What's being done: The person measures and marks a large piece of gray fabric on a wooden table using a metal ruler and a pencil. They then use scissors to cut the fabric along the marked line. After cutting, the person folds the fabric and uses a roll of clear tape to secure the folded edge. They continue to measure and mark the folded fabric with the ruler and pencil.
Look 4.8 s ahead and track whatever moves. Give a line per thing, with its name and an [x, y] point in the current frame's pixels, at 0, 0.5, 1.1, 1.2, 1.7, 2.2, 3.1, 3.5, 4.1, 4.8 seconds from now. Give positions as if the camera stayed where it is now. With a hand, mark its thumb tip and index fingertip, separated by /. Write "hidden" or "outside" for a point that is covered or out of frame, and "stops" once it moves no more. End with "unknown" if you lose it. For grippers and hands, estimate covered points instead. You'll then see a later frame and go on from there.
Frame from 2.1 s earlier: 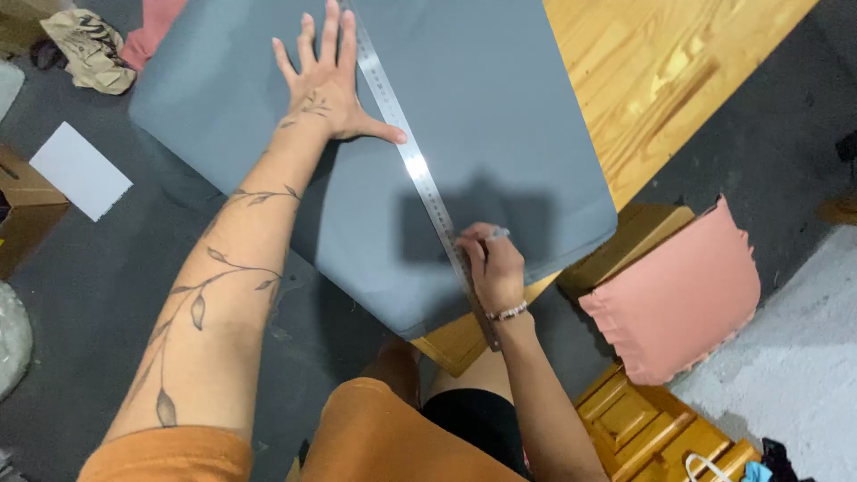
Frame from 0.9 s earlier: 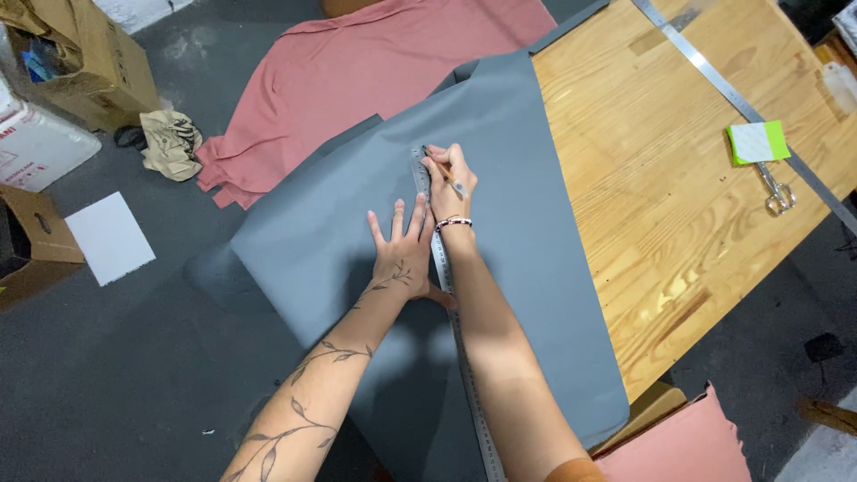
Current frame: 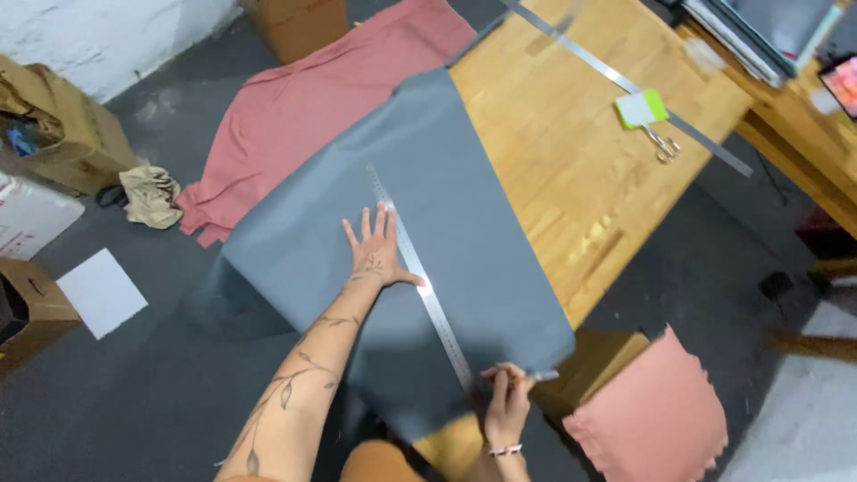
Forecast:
large gray fabric sheet: [398, 248] [398, 248] [398, 248] [398, 248] [398, 248] [398, 248] [398, 248] [398, 248] [405, 276] [411, 286]
shorter metal ruler: [422, 284] [445, 314] [487, 306] [502, 302] [570, 199] [560, 200] stops
clear orange pen: [525, 378] [533, 444] hidden hidden hidden [614, 188] [622, 174] stops
silver scissors: [659, 141] [659, 141] [659, 141] [659, 141] [659, 141] [659, 141] [627, 194] [508, 355] [517, 454] [491, 429]
left hand: [427, 288]/[389, 208] [471, 338]/[437, 309] [529, 320]/[486, 305] [530, 317]/[493, 300] [525, 348]/[516, 324] [553, 313]/[543, 286] [466, 356]/[456, 349] [452, 413]/[453, 415] [468, 391]/[459, 403] [469, 396]/[457, 411]
right hand: [505, 374]/[497, 369] [497, 432]/[504, 424] [492, 410]/[495, 406] [508, 396]/[509, 393] [579, 275]/[589, 267] [595, 206]/[594, 191] [612, 231]/[624, 230] [499, 387]/[513, 388] outside [480, 457]/[499, 467]

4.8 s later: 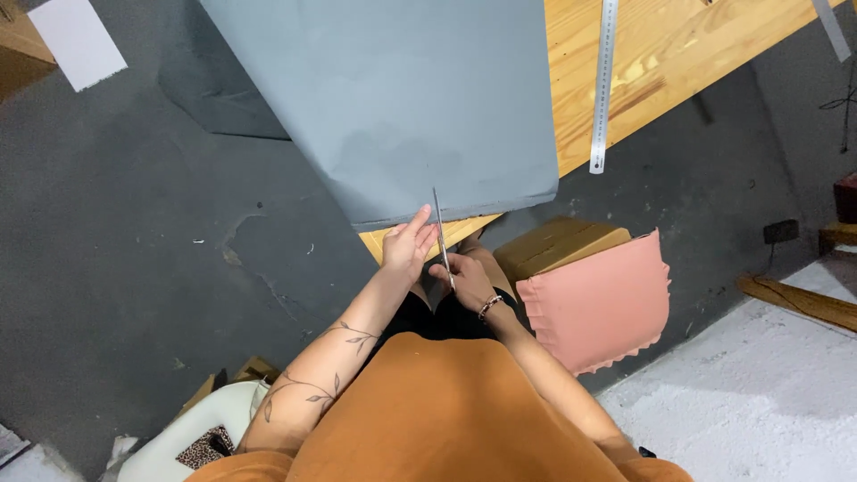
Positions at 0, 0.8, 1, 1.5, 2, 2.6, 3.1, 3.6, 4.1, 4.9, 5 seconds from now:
silver scissors: [443, 244] [443, 248] [443, 248] [440, 232] [438, 227] [438, 211] [434, 204] [430, 189] [431, 187] [426, 170] [427, 168]
left hand: [429, 205]/[415, 222] [430, 207]/[416, 224] [430, 207]/[417, 223] [428, 207]/[412, 223] [428, 208]/[414, 223] [430, 208]/[422, 225] [429, 212]/[421, 229] [419, 215]/[420, 230] [332, 119]/[312, 106] [326, 103]/[294, 85] [326, 103]/[296, 85]
right hand: [425, 265]/[442, 281] [422, 267]/[443, 290] [423, 267]/[444, 292] [423, 251]/[440, 278] [423, 246]/[438, 275] [420, 228]/[435, 258] [419, 226]/[429, 251] [410, 207]/[427, 237] [414, 209]/[430, 237] [410, 192]/[432, 216] [407, 192]/[431, 217]

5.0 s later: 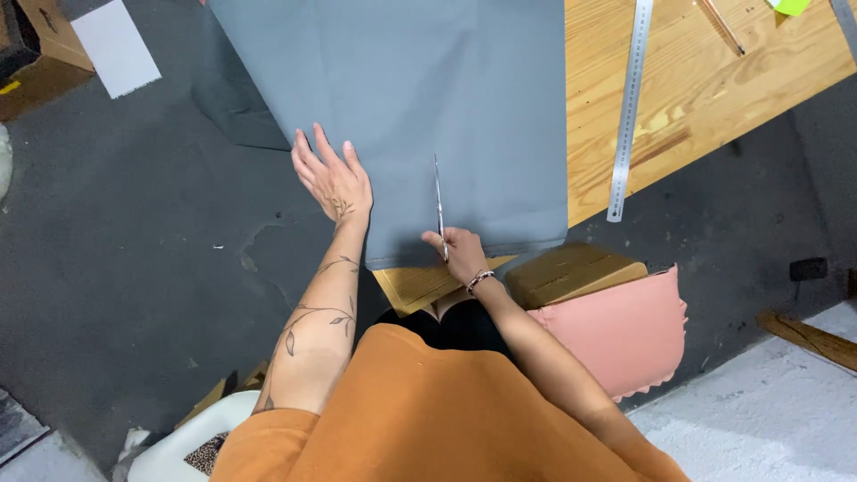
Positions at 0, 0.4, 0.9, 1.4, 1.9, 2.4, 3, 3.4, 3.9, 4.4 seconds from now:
silver scissors: [441, 212] [441, 203] [439, 195] [438, 188] [437, 171] [433, 154] [433, 138] [434, 133] [431, 121] [430, 101]
right hand: [420, 232]/[442, 256] [419, 223]/[441, 247] [418, 220]/[439, 243] [418, 209]/[438, 232] [416, 192]/[438, 216] [416, 175]/[437, 200] [414, 159]/[436, 186] [414, 154]/[436, 181] [411, 143]/[435, 171] [408, 124]/[433, 154]

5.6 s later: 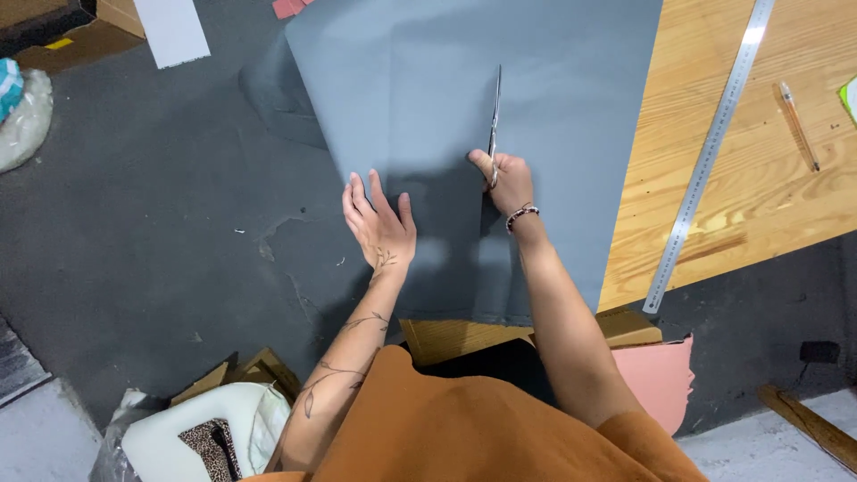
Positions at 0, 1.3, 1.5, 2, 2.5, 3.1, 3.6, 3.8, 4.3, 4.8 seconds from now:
silver scissors: [494, 129] [498, 88] [502, 73] [501, 67] [504, 53] [508, 16] [508, 21] [508, 22] [507, 75] [580, 221]
right hand: [471, 151]/[483, 181] [477, 110]/[489, 150] [482, 91]/[489, 136] [480, 91]/[490, 132] [480, 78]/[493, 119] [488, 39]/[515, 79] [484, 49]/[505, 90] [483, 51]/[502, 92] [487, 98]/[496, 140] [543, 233]/[556, 261]

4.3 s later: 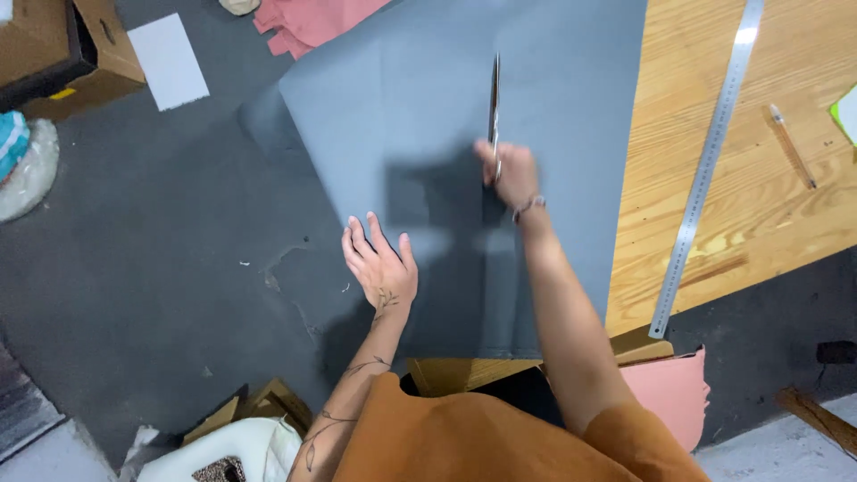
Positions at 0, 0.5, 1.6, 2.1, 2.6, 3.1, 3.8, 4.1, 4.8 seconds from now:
large gray fabric sheet: [466, 166] [466, 166] [481, 173] [490, 183] [495, 158] [455, 141] stops
silver scissors: [494, 123] [569, 247] [735, 212] [741, 197] stops
left hand: [402, 234]/[371, 216] [406, 241]/[375, 222] [531, 348]/[537, 338] [552, 348]/[547, 341] [632, 176]/[625, 156] [631, 122]/[596, 87] [604, 95]/[565, 47] [603, 95]/[568, 47] [608, 94]/[558, 37]
right hand: [477, 140]/[488, 179] [542, 267]/[557, 293] [734, 248]/[737, 240] [715, 239]/[720, 221] [624, 175]/[630, 170] [604, 67]/[615, 57] [615, 72]/[632, 73] [617, 69]/[638, 70] [617, 65]/[639, 68]

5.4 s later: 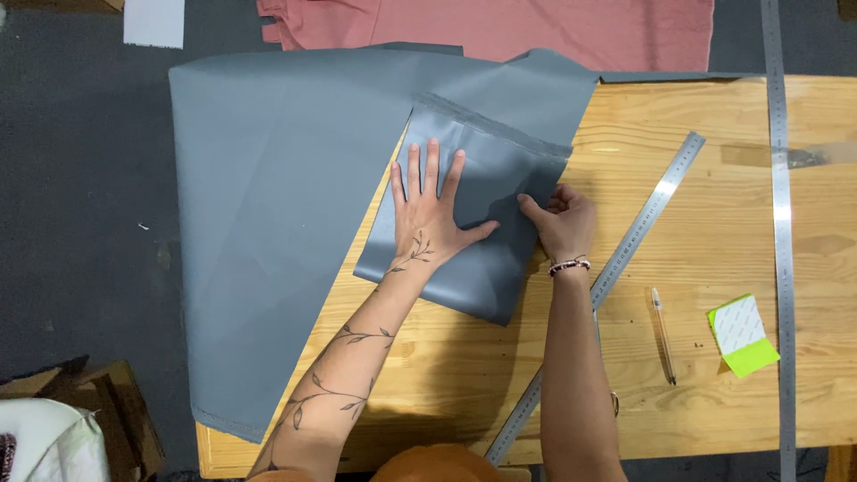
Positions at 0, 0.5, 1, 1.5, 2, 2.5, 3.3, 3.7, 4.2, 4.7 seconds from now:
large gray fabric sheet: [362, 205] [365, 207] [364, 207] [365, 206] [365, 205] [366, 204] [355, 204] [365, 200] [376, 195] [381, 194]
left hand: [496, 229]/[461, 151] [501, 228]/[453, 143] [501, 216]/[460, 136] [501, 216]/[459, 137] [503, 215]/[459, 137] [503, 214]/[458, 136] [491, 218]/[457, 136] [469, 217]/[461, 138] [473, 211]/[476, 143] [470, 209]/[481, 142]
right hand: [521, 201]/[538, 205] [521, 200]/[543, 207] [524, 199]/[543, 208] [524, 199]/[544, 207] [523, 198]/[543, 205] [523, 200]/[546, 207] [497, 191]/[511, 162] [469, 210]/[497, 173] [476, 208]/[493, 168] [477, 209]/[497, 166]

